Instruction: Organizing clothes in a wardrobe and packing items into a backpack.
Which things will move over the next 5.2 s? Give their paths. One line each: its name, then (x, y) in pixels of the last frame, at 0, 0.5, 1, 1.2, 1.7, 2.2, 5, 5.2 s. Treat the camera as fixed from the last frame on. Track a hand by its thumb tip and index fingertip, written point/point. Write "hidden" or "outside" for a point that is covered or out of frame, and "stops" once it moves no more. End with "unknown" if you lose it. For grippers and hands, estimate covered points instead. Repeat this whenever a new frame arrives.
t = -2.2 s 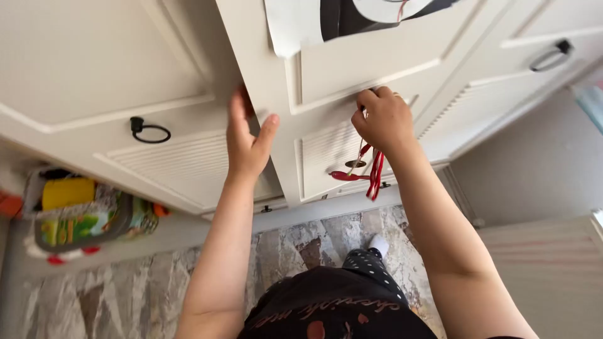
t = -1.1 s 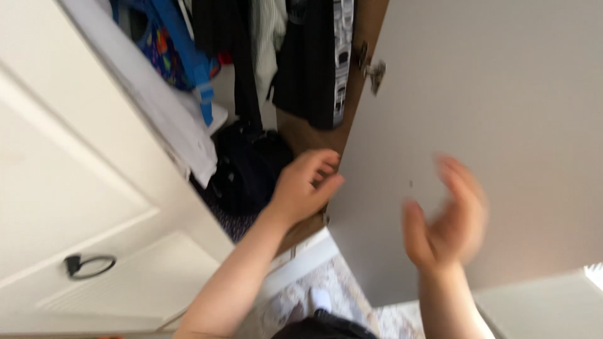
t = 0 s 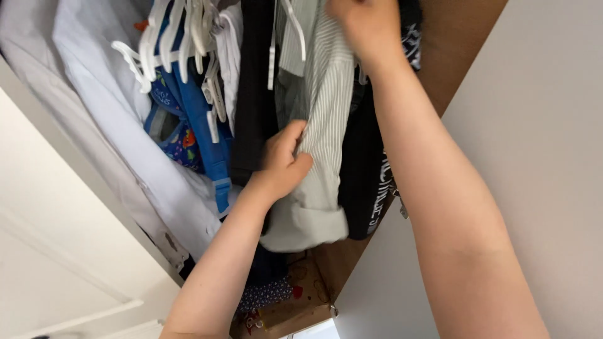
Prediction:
green striped shirt: (316, 141) (305, 125) (322, 142) (314, 143) (295, 139) (331, 150) (334, 166) (334, 166)
black sweatshirt with white lettering: (367, 169) (365, 137) (369, 134) stops
white clip hangers: hidden (351, 43) (353, 19) (354, 10) (380, 55) (331, 56) (301, 32) (286, 32)
black sweater on hanger: (253, 94) (253, 94) (253, 94) (253, 94) (253, 94) (253, 94) (243, 114) (210, 159)
left hand: (303, 151)/(307, 123) (297, 159)/(295, 128) (346, 103)/(302, 42) (347, 51)/outside (321, 20)/outside (383, 43)/outside outside (143, 141)/(124, 85)
right hand: outside/(336, 5) (400, 11)/outside unknown

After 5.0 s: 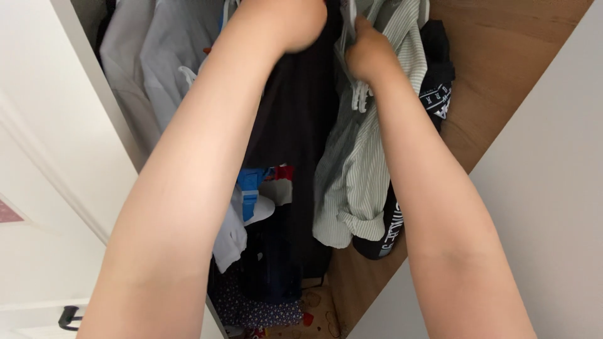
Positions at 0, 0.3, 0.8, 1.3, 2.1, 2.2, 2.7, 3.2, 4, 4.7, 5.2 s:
white clip hangers: (356, 66) (343, 65) hidden hidden hidden hidden hidden hidden hidden hidden hidden
black sweater on hanger: (297, 132) (269, 166) (291, 245) (369, 211) (363, 19) (361, 28) (384, 113) (421, 90) stops
white and red garments on hanger: (281, 172) (281, 172) (281, 172) (281, 172) (281, 172) (281, 172) (281, 172) (314, 103) (308, 117) (247, 222) (327, 200)
bunch of empty white hangers: (241, 67) (241, 67) (267, 63) (265, 44) (265, 44) (265, 44) (265, 44) (265, 44) (265, 44) (222, 25) (238, 25)
left hand: (309, 3)/(309, 6) (225, 143)/(221, 99) (252, 215)/(266, 172) (410, 155)/(397, 109) outside (407, 19)/outside (339, 60)/(354, 32) (311, 21)/(311, 15) (321, 4)/(319, 16) (247, 184)/(266, 147) (365, 102)/(367, 88)
right hand: (358, 50)/(361, 11) (338, 54)/(348, 18) (306, 47)/(317, 26) (417, 99)/(400, 91) outside outside (407, 6)/(411, 5) (327, 22)/outside (348, 20)/outside (247, 15)/outside outside/(332, 4)

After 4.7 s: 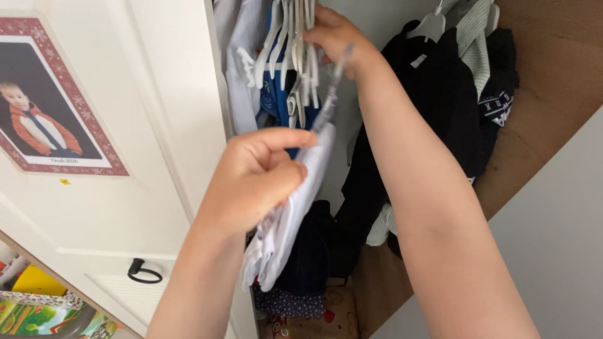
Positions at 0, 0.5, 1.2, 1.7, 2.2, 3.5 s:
white and red garments on hanger: (287, 207) (356, 198) (382, 132) (392, 120) (390, 75) (390, 75)
bunch of empty white hangers: (287, 47) (300, 48) (300, 48) (300, 48) (317, 69) (349, 44)
blue patterned backpack: (278, 99) (278, 99) (278, 99) (278, 99) (278, 99) (300, 80)
left hand: (299, 172)/(315, 146) (398, 116)/(401, 105) outside/(434, 16) (445, 12)/(436, 10) (286, 37)/(287, 30) (311, 164)/(308, 135)
right hand: (305, 37)/(301, 9) (394, 25)/(379, 28) (419, 39)/(391, 43) (444, 45)/(425, 38) (302, 20)/(303, 10) (330, 127)/(327, 120)

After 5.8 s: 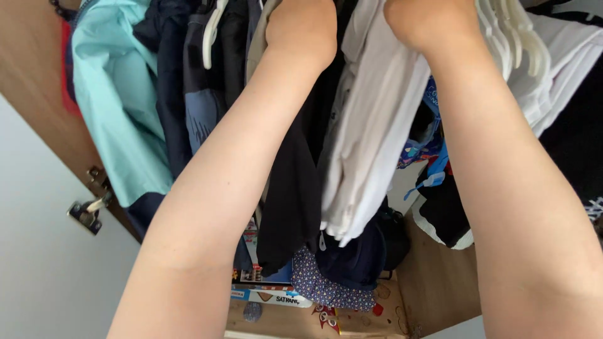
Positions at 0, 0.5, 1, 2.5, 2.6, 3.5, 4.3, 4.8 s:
white dress shirt: hidden (435, 143) (392, 140) (424, 23) (424, 23) (424, 23) hidden hidden
cream button shirt: hidden (399, 132) (371, 123) hidden hidden hidden (418, 151) (394, 136)
black long-sleeved top: (292, 179) (267, 160) (299, 169) (368, 188) (368, 185) (369, 162) (325, 160) (263, 186)
beige top: (259, 42) (219, 36) (267, 41) (359, 156) (357, 153) (339, 128) (261, 94) (261, 94)
slate grey zip jacket: hidden hidden (245, 42) (312, 113) (306, 116) (237, 154) (212, 37) (212, 37)
black jacket with lime lining: (234, 57) (234, 57) (234, 57) (228, 111) (225, 110) (180, 59) stops
left hand: (317, 30)/(318, 17) (279, 20)/(278, 11) (327, 25)/(322, 1) (233, 88)/(230, 89) (234, 93)/(233, 93) (302, 29)/(307, 17) (369, 54)/(372, 47) (309, 68)/(311, 60)

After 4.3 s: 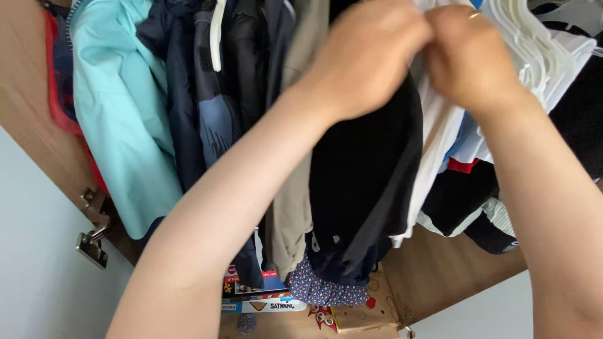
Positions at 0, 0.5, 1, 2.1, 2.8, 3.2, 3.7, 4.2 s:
white dress shirt: hidden hidden hidden (419, 144) (417, 127) (411, 119) (408, 60) (389, 114)
cream button shirt: (433, 151) (410, 137) (387, 149) (377, 159) (324, 154) (361, 143) (365, 133) (369, 151)
black long-sleeved top: (363, 169) (274, 198) (294, 90) (304, 90) (275, 209) (349, 221) stops
beige top: (294, 179) (294, 179) (294, 179) (294, 179) (294, 179) (294, 179) (294, 179) (306, 182)
slate grey zip jacket: (278, 47) (278, 47) (278, 47) (278, 47) (278, 47) (278, 47) (278, 47) (308, 31)
left hand: (403, 56)/(406, 48) (319, 69)/(318, 61) (338, 102)/(319, 77) (438, 57)/outside (320, 33)/(340, 22) (340, 91)/(326, 64) (338, 166)/(335, 165) (348, 80)/(333, 15)
right hand: (425, 52)/(417, 34) (459, 63)/(465, 10) (409, 93)/(381, 73) (446, 58)/(447, 14) (501, 56)/(485, 27) (412, 51)/(410, 32) (391, 37)/outside (372, 44)/outside

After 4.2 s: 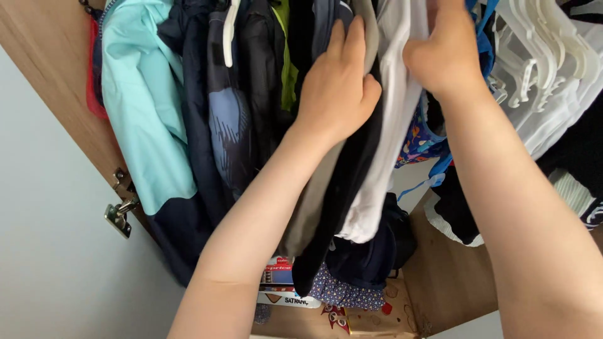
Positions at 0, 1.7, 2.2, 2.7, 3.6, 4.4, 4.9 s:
bunch of empty white hangers: (542, 52) (542, 52) (542, 52) (542, 52) (542, 52) (513, 31) (463, 114)
white dress shirt: (400, 113) (435, 25) stops
cream button shirt: (382, 151) (394, 191) stops
beige top: (320, 179) (340, 169) (318, 158) stops
slate grey zip jacket: (325, 33) (317, 127) (303, 98) (303, 98) (303, 98) (303, 98) hidden
white plastic hanger: hidden outside (383, 50) (347, 39) outside (575, 34) hidden
cream plastic hanger: (230, 33) (230, 33) hidden hidden outside (582, 32) hidden
left hand: (367, 80)/(353, 16) outside outside unknown
right hand: (392, 44)/outside outside (383, 42)/(365, 6) outside outside outside unknown

